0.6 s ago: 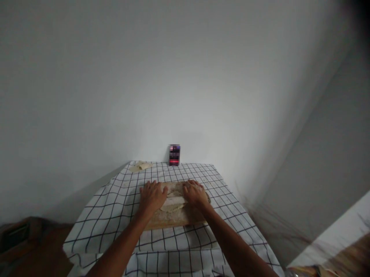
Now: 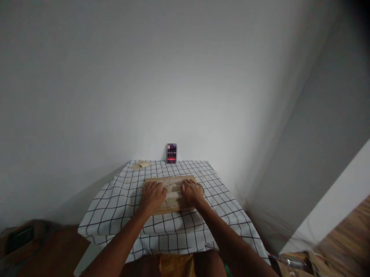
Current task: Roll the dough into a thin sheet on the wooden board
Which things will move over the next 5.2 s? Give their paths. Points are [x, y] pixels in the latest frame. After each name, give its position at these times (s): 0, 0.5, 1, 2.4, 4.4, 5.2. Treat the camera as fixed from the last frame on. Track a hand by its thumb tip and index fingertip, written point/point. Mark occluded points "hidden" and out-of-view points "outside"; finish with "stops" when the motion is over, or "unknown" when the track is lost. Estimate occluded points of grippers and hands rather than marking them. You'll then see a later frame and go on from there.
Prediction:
right hand: [183, 185]/[182, 185] [183, 185]/[183, 185] [182, 181]/[182, 184] [183, 184]/[182, 185] [181, 182]/[180, 183] [178, 180]/[176, 178]

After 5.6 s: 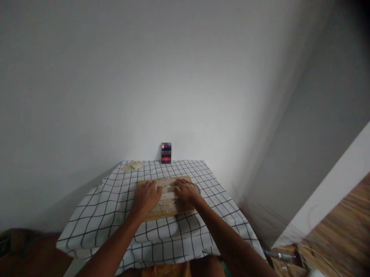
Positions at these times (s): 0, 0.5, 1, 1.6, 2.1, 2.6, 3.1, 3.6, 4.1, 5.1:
wooden rolling pin: [168, 195] [169, 198] [169, 194] [169, 199] [169, 198] [166, 192] [162, 190] [162, 191] [166, 193] [163, 186]
right hand: [176, 186]/[174, 185] [177, 189]/[175, 188] [173, 181]/[172, 181] [180, 190]/[177, 189] [178, 185]/[176, 187] [172, 177]/[173, 177] [171, 175]/[170, 176] [168, 177]/[169, 179] [174, 180]/[174, 182] [170, 168]/[173, 174]

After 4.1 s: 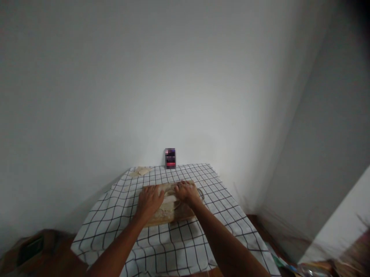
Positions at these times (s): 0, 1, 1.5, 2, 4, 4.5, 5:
wooden rolling pin: [169, 199] [167, 191] [169, 195] [169, 197] [170, 198] [171, 194] [170, 188]
left hand: [162, 191]/[161, 190] [162, 178]/[159, 183] [160, 188]/[160, 190] unknown
right hand: [176, 186]/[177, 188] [174, 173]/[178, 179] [178, 184]/[179, 187] [179, 189]/[179, 192] [180, 190]/[179, 192] [180, 185]/[180, 188] [178, 177]/[180, 178]

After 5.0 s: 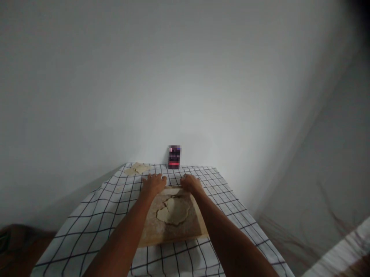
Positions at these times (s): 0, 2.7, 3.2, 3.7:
wooden rolling pin: [172, 192] [172, 196] [172, 202] [174, 195]
left hand: [165, 177]/[162, 177] [163, 190]/[162, 185] [162, 196]/[162, 199] [163, 186]/[164, 181]
right hand: [183, 180]/[184, 180] [184, 191]/[182, 192] [186, 197]/[185, 201] [185, 187]/[183, 187]

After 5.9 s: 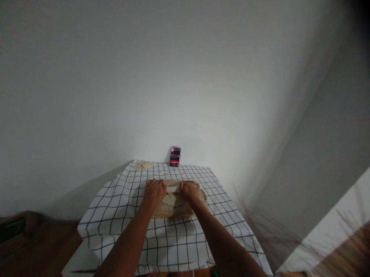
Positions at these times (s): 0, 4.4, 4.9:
wooden rolling pin: [173, 189] [175, 177] [173, 186]
left hand: [165, 186]/[165, 182] [167, 175]/[170, 175] [166, 180]/[168, 175]
right hand: [183, 184]/[182, 188] [184, 171]/[186, 178] [181, 179]/[181, 180]

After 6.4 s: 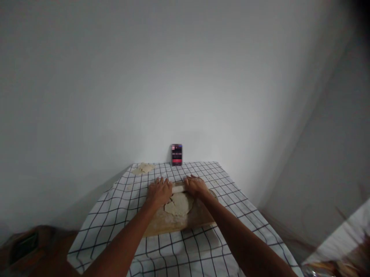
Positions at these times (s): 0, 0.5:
left hand: [170, 184]/[168, 181] [169, 174]/[165, 174]

